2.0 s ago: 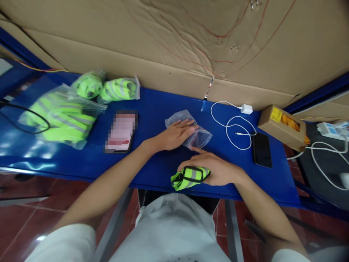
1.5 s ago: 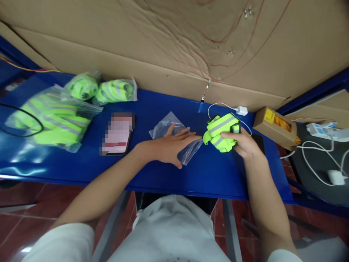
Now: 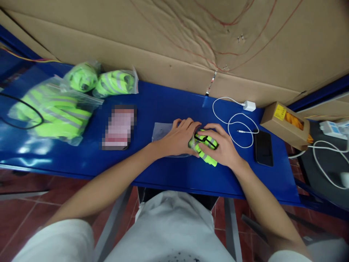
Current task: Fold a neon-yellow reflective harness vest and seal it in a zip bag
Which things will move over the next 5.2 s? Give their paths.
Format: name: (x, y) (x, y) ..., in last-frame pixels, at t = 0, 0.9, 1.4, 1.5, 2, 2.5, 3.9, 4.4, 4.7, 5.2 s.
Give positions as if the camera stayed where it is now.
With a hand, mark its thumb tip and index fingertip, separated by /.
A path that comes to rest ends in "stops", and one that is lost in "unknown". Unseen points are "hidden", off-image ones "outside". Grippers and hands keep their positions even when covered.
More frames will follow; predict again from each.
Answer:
neon-yellow reflective harness vest: (204, 146) (202, 148) (204, 151) (202, 150) (203, 145) (201, 141) (177, 157) (177, 153) (188, 165) (189, 158)
clear zip bag: (170, 138) (169, 140) (169, 141) (168, 141) (169, 143) (169, 138) (173, 155) (176, 152) (186, 164) (187, 157)
left hand: (201, 155)/(202, 126) (197, 155)/(202, 129) (199, 157)/(209, 128) (198, 157)/(208, 122) (198, 164)/(210, 123) (202, 150)/(210, 114) (203, 161)/(204, 138) (205, 137)/(200, 126) (196, 144)/(202, 134) (191, 136)/(185, 138)
right hand: (202, 143)/(198, 135) (198, 144)/(196, 137) (199, 143)/(200, 143) (197, 150)/(194, 142) (199, 157)/(196, 134) (199, 152)/(201, 127) (199, 152)/(191, 140) (196, 157)/(190, 138) (206, 147)/(203, 139) (208, 142)/(214, 147)

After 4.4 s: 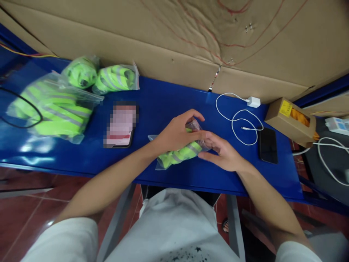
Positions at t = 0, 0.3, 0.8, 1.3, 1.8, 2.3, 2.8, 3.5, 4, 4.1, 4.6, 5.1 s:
neon-yellow reflective harness vest: (181, 151) (193, 162) (193, 156) (195, 152) (197, 149) (196, 149) (196, 153) (197, 159) (198, 160) (199, 161) (202, 163) (202, 159)
clear zip bag: (180, 149) (190, 161) (191, 154) (193, 150) (195, 148) (194, 148) (194, 150) (195, 157) (196, 159) (196, 159) (200, 161) (200, 157)
left hand: (210, 134)/(204, 123) (201, 141)/(206, 130) (196, 133)/(189, 135) (196, 129)/(194, 116) (198, 122)/(201, 124) (198, 121)/(201, 123) (198, 123)/(200, 127) (201, 130)/(205, 132) (202, 131)/(206, 135) (203, 132)/(208, 134) (207, 141)/(211, 137) (205, 129)/(199, 132)
right hand: (201, 154)/(194, 135) (211, 144)/(207, 136) (213, 139)/(218, 143) (214, 133)/(213, 133) (219, 131)/(218, 135) (216, 131)/(219, 133) (215, 135)/(216, 138) (215, 141)/(214, 140) (212, 142)/(212, 142) (212, 141)/(214, 142) (210, 141)/(212, 142) (209, 135)/(209, 136)

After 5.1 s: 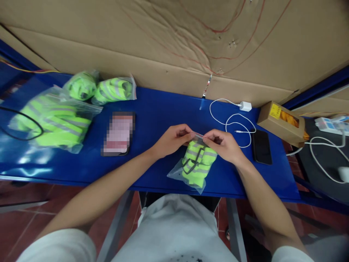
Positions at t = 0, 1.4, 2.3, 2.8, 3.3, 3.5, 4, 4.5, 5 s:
neon-yellow reflective harness vest: (197, 163) (198, 145) (176, 100) (176, 100) (173, 101) (173, 98) stops
clear zip bag: (195, 162) (198, 142) (177, 100) stops
large zip bag of neon vests: (52, 120) (52, 120) (52, 120) (52, 120) (52, 120) (52, 120) (48, 116) (47, 100) (24, 69)
small bagged neon vest: (114, 90) (114, 90) (114, 90) (120, 90) (105, 89) stops
left hand: (198, 135)/(194, 137) (200, 149)/(200, 132) (156, 95)/(159, 80) (128, 99)/(126, 81) (171, 111)/(175, 104) (153, 111)/(158, 98) (83, 126)/(53, 104) (64, 109)/(16, 86) (63, 90)/outside
right hand: (204, 140)/(204, 141) (212, 128)/(211, 132) (207, 131)/(205, 134) (201, 136)/(199, 137) (193, 97)/(195, 101) (196, 103)/(196, 106) (197, 111)/(197, 112) (196, 110)/(196, 113) (130, 124)/(122, 100)

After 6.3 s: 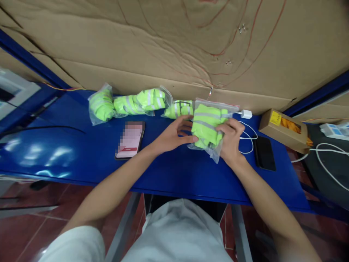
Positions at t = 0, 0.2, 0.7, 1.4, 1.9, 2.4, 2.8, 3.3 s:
small bagged neon vest: (210, 127) (199, 118) (192, 133) (187, 131) (187, 132) (188, 131) (189, 136) (188, 140)
left hand: (197, 140)/(195, 119) (188, 128)/(188, 116) (180, 123)/(187, 122) (198, 145)/(194, 147) (193, 146)/(191, 149) (186, 134)/(185, 139) (192, 151)/(196, 128) (193, 152)/(192, 131)
right hand: (217, 130)/(215, 124) (221, 127)/(223, 110) (206, 137)/(206, 135) (200, 141)/(199, 145) (197, 144)/(201, 147) (198, 145)/(202, 149) (201, 141)/(206, 145) (197, 143)/(198, 143)

